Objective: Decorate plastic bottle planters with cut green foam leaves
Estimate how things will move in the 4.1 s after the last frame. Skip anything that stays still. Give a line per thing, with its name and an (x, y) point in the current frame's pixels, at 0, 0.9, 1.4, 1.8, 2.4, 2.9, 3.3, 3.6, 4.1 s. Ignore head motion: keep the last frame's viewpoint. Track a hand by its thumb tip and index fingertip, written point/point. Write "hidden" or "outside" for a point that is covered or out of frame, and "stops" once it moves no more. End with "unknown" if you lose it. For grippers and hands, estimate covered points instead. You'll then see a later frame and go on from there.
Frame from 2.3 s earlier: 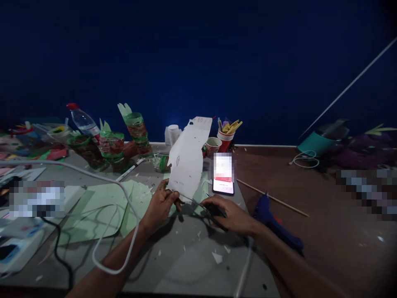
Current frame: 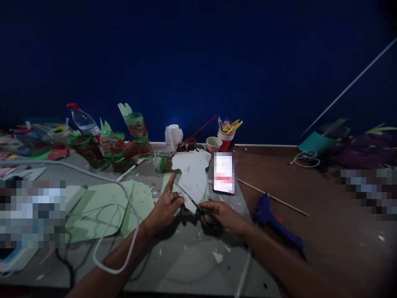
black-handled scissors: (200, 209) (204, 205) (209, 204) (210, 198) (206, 198) (202, 202) stops
small white paper cutout: hidden hidden (168, 184) (177, 187) (179, 183) (176, 176) (185, 180) (190, 192) (190, 197)
right hand: (202, 219)/(195, 214) (208, 214)/(199, 209) (225, 216)/(204, 208) (216, 204)/(204, 199) (209, 212)/(203, 198) (210, 218)/(200, 200) (210, 222)/(199, 202) (209, 219)/(199, 201) (206, 218)/(196, 202)

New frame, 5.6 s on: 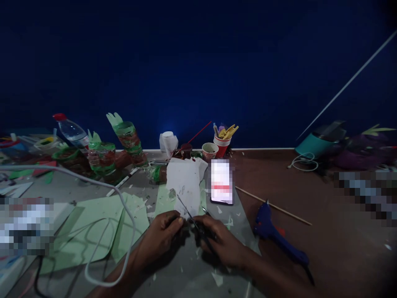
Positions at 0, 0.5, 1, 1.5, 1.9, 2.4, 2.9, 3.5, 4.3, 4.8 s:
black-handled scissors: (194, 223) (195, 223) (192, 228) (191, 229) (193, 228) (193, 227) (193, 227) (193, 228) (205, 213) (200, 220)
small white paper cutout: (186, 217) (186, 216) (185, 220) (184, 220) (185, 221) (183, 219) (183, 219) (183, 219) (171, 199) (166, 201)
left hand: (184, 218)/(177, 232) (180, 213)/(176, 229) (182, 217)/(175, 232) (181, 217)/(174, 231) (183, 219)/(173, 231) (181, 217)/(174, 230) (181, 216)/(174, 231) (181, 217)/(173, 230) (167, 203)/(168, 196) (166, 202)/(162, 198)
right hand: (200, 242)/(189, 225) (199, 242)/(187, 229) (197, 246)/(185, 233) (196, 247)/(185, 235) (197, 247)/(186, 234) (194, 245)/(187, 234) (194, 244)/(187, 235) (193, 240)/(188, 236) (216, 226)/(200, 217) (207, 233)/(196, 225)

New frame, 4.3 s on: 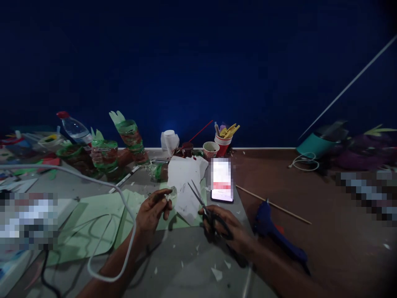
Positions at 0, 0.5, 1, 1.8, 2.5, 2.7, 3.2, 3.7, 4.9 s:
black-handled scissors: (205, 210) (201, 216) (197, 217) (191, 224) (191, 224) (192, 224) (191, 226) (197, 218) (193, 226)
small white paper cutout: (172, 196) (167, 198) (170, 203) (179, 211) (181, 213) (180, 212) (180, 213) (176, 210) (176, 207)
left hand: (169, 200)/(169, 193) (167, 199)/(163, 195) (168, 201)/(164, 202) (181, 209)/(179, 212) (181, 210)/(178, 216) (180, 210)/(178, 216) (180, 211)/(176, 217) (176, 208)/(172, 209) (176, 206)/(174, 207)
right hand: (216, 223)/(201, 214) (207, 229)/(196, 222) (200, 233)/(193, 222) (198, 242)/(189, 220) (199, 240)/(189, 224) (200, 241)/(189, 225) (199, 241)/(188, 227) (204, 235)/(193, 220) (201, 243)/(190, 223)

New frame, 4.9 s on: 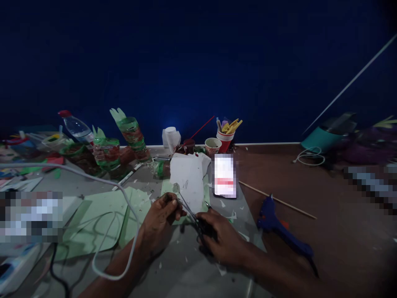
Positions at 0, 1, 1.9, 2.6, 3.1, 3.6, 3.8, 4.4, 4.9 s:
small white paper cutout: (179, 202) (182, 206) (180, 203) (182, 208) (183, 209) (183, 208) (183, 208) (181, 211) (175, 202)
left hand: (179, 202)/(177, 202) (183, 205)/(179, 206) (181, 203)/(176, 200) (184, 207)/(182, 209) (185, 208)/(182, 212) (185, 206)/(181, 212) (185, 207)/(180, 212) (184, 210)/(178, 213) (176, 203)/(174, 199)
right hand: (205, 237)/(194, 218) (207, 232)/(195, 217) (206, 237)/(194, 219) (204, 238)/(193, 220) (203, 237)/(192, 225) (204, 237)/(192, 228) (203, 237)/(192, 226) (204, 238)/(194, 231) (206, 233)/(197, 220)

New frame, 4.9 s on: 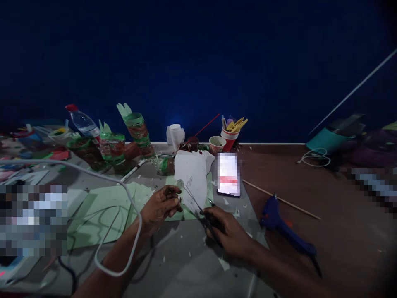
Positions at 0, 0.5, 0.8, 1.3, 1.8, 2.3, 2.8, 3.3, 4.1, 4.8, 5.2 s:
black-handled scissors: (203, 214) (204, 212) (202, 214) (205, 210) (209, 205) (209, 205) (210, 205) (210, 205) (211, 205) (205, 212) (197, 234)
small white paper cutout: (180, 198) (181, 198) (182, 199) (180, 200) (180, 203) (162, 188) (156, 186) hidden hidden hidden hidden
left hand: (181, 199)/(178, 194) (182, 197)/(176, 195) (183, 198)/(177, 196) (183, 199)/(177, 197) (182, 205)/(180, 200) (165, 187)/(163, 184) (157, 183)/(157, 181) (143, 198)/(148, 198) (157, 207)/(162, 205) (173, 198)/(175, 196) (169, 184)/(167, 182)
right hand: (210, 229)/(200, 216) (207, 227)/(201, 216) (210, 231)/(199, 216) (210, 227)/(201, 213) (213, 220)/(207, 207) (216, 221)/(207, 206) (216, 220)/(208, 206) (216, 220)/(208, 206) (216, 218)/(209, 204) (213, 226)/(206, 207) (207, 249)/(199, 223)

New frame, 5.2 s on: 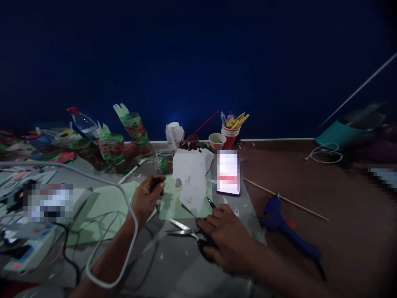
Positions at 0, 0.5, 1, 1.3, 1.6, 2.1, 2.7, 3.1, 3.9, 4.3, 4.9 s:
left hand: (166, 184)/(164, 181) (165, 190)/(166, 189) (141, 201)/(145, 200) (140, 203)/(148, 198) (138, 198)/(144, 195) (144, 195)/(147, 196) (139, 192)/(141, 192) (135, 190)/(135, 185) (152, 199)/(151, 191) (172, 210)/(172, 200) (194, 234)/(203, 222)
right hand: (204, 249)/(196, 223) (201, 247)/(194, 229) (206, 241)/(196, 233) (202, 243)/(196, 239) (203, 240)/(197, 234) (203, 238)/(197, 231) (203, 237)/(198, 230) (203, 236)/(198, 228) (203, 233)/(194, 223) (206, 226)/(197, 212) (208, 228)/(201, 227)

